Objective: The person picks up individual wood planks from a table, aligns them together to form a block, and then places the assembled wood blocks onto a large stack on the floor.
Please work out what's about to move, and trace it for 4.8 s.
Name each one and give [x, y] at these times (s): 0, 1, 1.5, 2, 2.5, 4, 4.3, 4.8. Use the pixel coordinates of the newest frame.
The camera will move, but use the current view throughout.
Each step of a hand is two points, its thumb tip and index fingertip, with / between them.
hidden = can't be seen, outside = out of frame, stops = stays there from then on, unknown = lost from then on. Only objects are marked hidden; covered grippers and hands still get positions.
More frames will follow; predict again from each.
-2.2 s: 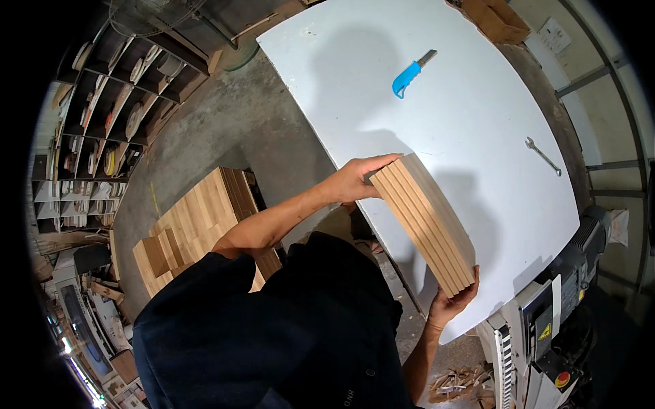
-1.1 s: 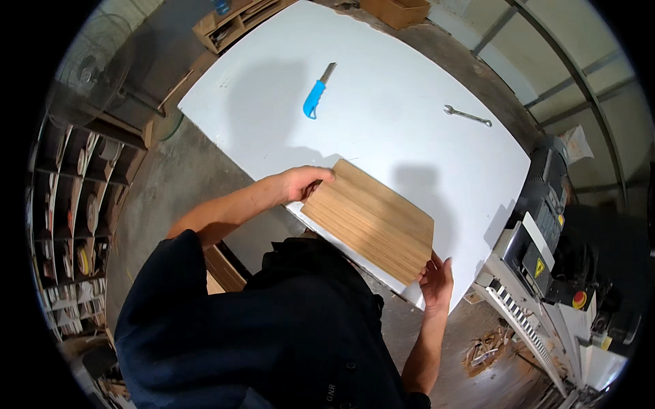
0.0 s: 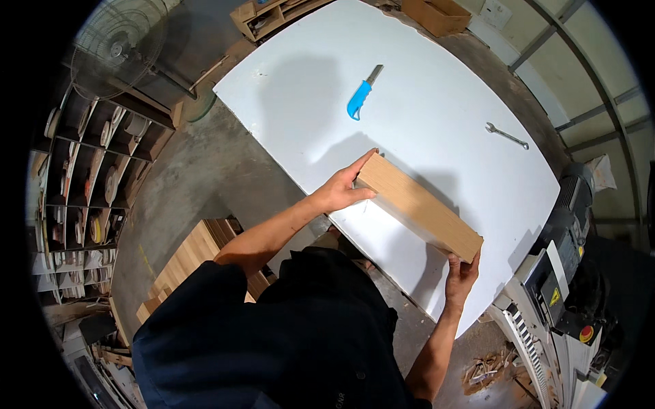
stack of wood planks: [420, 208] [418, 206] [413, 215] [417, 213] [323, 242] [129, 221] [135, 240] [157, 289]
left hand: [373, 197]/[374, 151] [373, 197]/[373, 154] [369, 205]/[368, 161] [377, 201]/[376, 159] [299, 250]/[275, 226] [153, 237]/[158, 239] [154, 254]/[160, 256] [169, 301]/[175, 305]
right hand: [452, 253]/[476, 237] [450, 253]/[472, 240] [447, 260]/[469, 247] [456, 256]/[458, 251] [410, 212]/[416, 210] [130, 193]/[135, 192] [136, 215]/[139, 216] [155, 266]/[159, 267]

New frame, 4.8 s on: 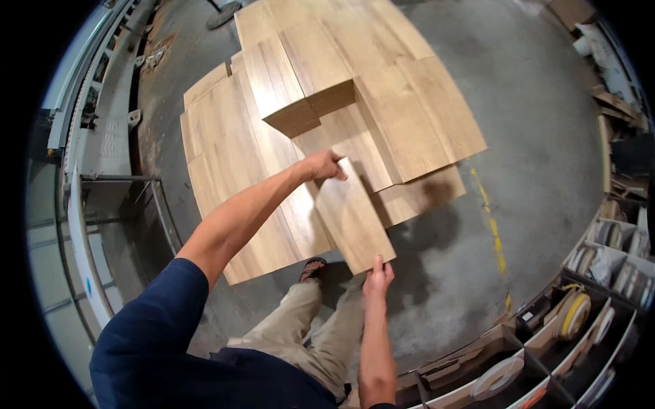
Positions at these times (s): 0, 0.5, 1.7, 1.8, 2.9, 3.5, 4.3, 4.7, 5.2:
stack of wood planks: [353, 216] [363, 179] [354, 162] [348, 152] [348, 152] hidden hidden hidden hidden
light wood plank: hidden hidden hidden hidden [60, 198] [60, 198] [72, 223] [74, 220] [78, 227]
left hand: [342, 180]/[342, 168] [347, 157]/[327, 153] [339, 177]/[330, 183] [341, 192]/[333, 194] [215, 338]/[220, 335] [123, 281]/[128, 278] [81, 219]/[80, 225] [86, 219]/[83, 222] [74, 211]/[77, 213]
right hand: [377, 256]/[378, 250] [389, 231]/[389, 228] [397, 195]/[387, 199] [398, 199]/[387, 205] [285, 259]/[288, 264] [164, 211]/[166, 216] [95, 186]/[100, 187] [75, 185]/[79, 187] [75, 200]/[75, 200]

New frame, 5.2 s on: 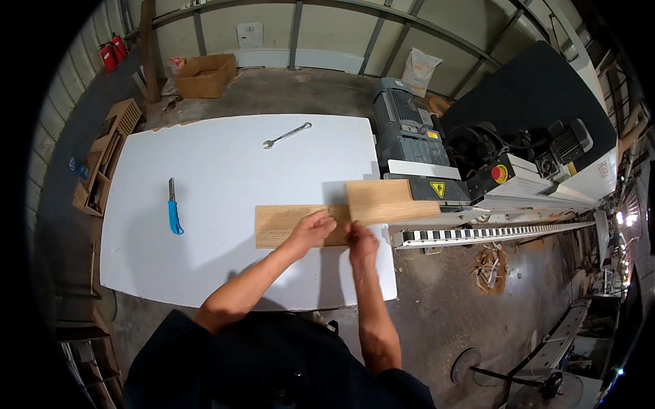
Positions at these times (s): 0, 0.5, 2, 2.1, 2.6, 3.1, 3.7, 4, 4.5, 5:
light wood plank: [385, 201] [325, 225] [304, 224] [303, 223] [301, 223] [304, 224] [304, 224] [304, 224] [304, 224] hidden
light wood plank: hidden hidden hidden hidden [453, 205] [453, 205] [401, 193] [399, 195] [335, 219] [307, 227]
left hand: [329, 228]/[328, 219] [281, 223]/[286, 219] [257, 241]/[259, 223] [256, 240]/[259, 222] [251, 240]/[253, 222] [251, 248]/[250, 223] [243, 235]/[242, 217] [266, 242]/[268, 225] [285, 227]/[288, 216] [255, 230]/[252, 211]
right hand: [355, 223]/[353, 225] [354, 239]/[351, 244] [346, 246]/[351, 239] [347, 245]/[352, 238] [343, 247]/[347, 241] [349, 243]/[354, 236] [393, 200]/[383, 202] [380, 200]/[375, 203] [316, 234]/[312, 236] [342, 249]/[341, 254]

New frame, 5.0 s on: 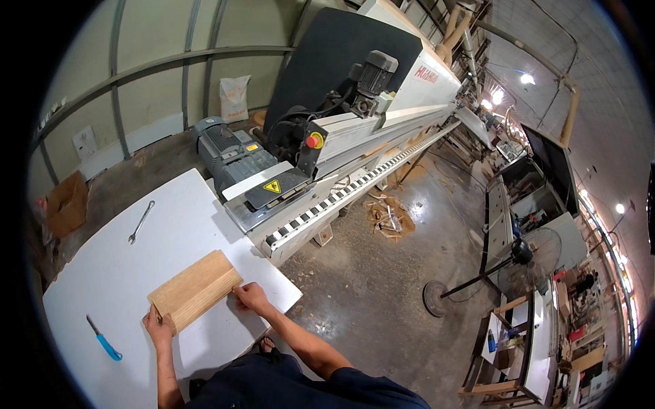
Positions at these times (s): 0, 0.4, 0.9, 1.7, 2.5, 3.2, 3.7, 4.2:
light wood plank: hidden hidden hidden [309, 184] [309, 184] [248, 209] [216, 257] [191, 292]
left hand: [166, 319]/[154, 306] [178, 334]/[160, 311] [171, 329]/[158, 310] [167, 324]/[151, 309] [166, 327]/[156, 313] [165, 318]/[153, 306] [186, 295]/[181, 283] [161, 319]/[158, 305]
right hand: [236, 288]/[239, 293] [239, 291]/[238, 277] [237, 288]/[237, 283] [231, 283]/[234, 283] [235, 282]/[237, 283] [243, 226]/[241, 239] [205, 292]/[206, 296] [230, 283]/[232, 292]

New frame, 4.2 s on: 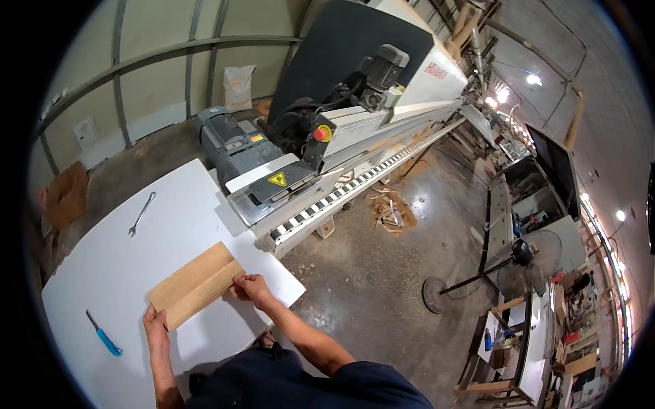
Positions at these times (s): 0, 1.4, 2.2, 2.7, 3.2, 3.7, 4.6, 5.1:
light wood plank: hidden [347, 167] [347, 167] [262, 198] [218, 251] [198, 280] [195, 282] [193, 287]
left hand: [165, 311]/[161, 296] [168, 313]/[150, 301] [161, 310]/[147, 300] [162, 300]/[147, 284] [188, 280]/[188, 270] [164, 304]/[161, 294] [175, 306]/[167, 299] [173, 314]/[146, 297]
right hand: [237, 275]/[238, 285] [240, 269]/[245, 263] [260, 214]/[251, 223] [250, 217]/[246, 224] [207, 283]/[208, 289] [243, 274]/[245, 287] [238, 266]/[238, 260] [243, 280]/[240, 254]

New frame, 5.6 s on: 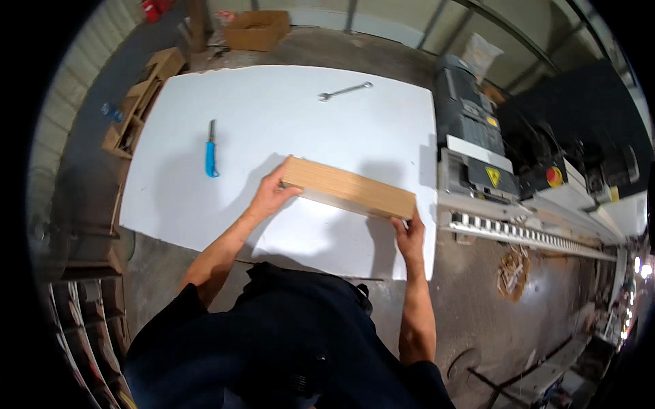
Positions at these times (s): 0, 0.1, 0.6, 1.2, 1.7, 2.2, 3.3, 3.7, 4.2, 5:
light wood plank: [349, 188] [347, 192] [343, 188] [308, 280] [218, 339] [163, 339] [138, 356] [154, 391] [178, 404] outside
left hand: [299, 192]/[292, 158] [299, 194]/[291, 159] [289, 188]/[293, 161] [279, 236]/[302, 221] [219, 316]/[244, 312] [171, 331]/[192, 333] [148, 357]/[158, 360] [169, 384]/[180, 385] [183, 405]/[195, 403] outside
right hand: [392, 220]/[407, 199] [393, 223]/[407, 201] [383, 223]/[401, 203] [314, 322]/[341, 323] [212, 356]/[219, 360] [154, 338]/[159, 344] [133, 359]/[138, 361] outside [172, 398]/[176, 400] [190, 402]/[193, 400]

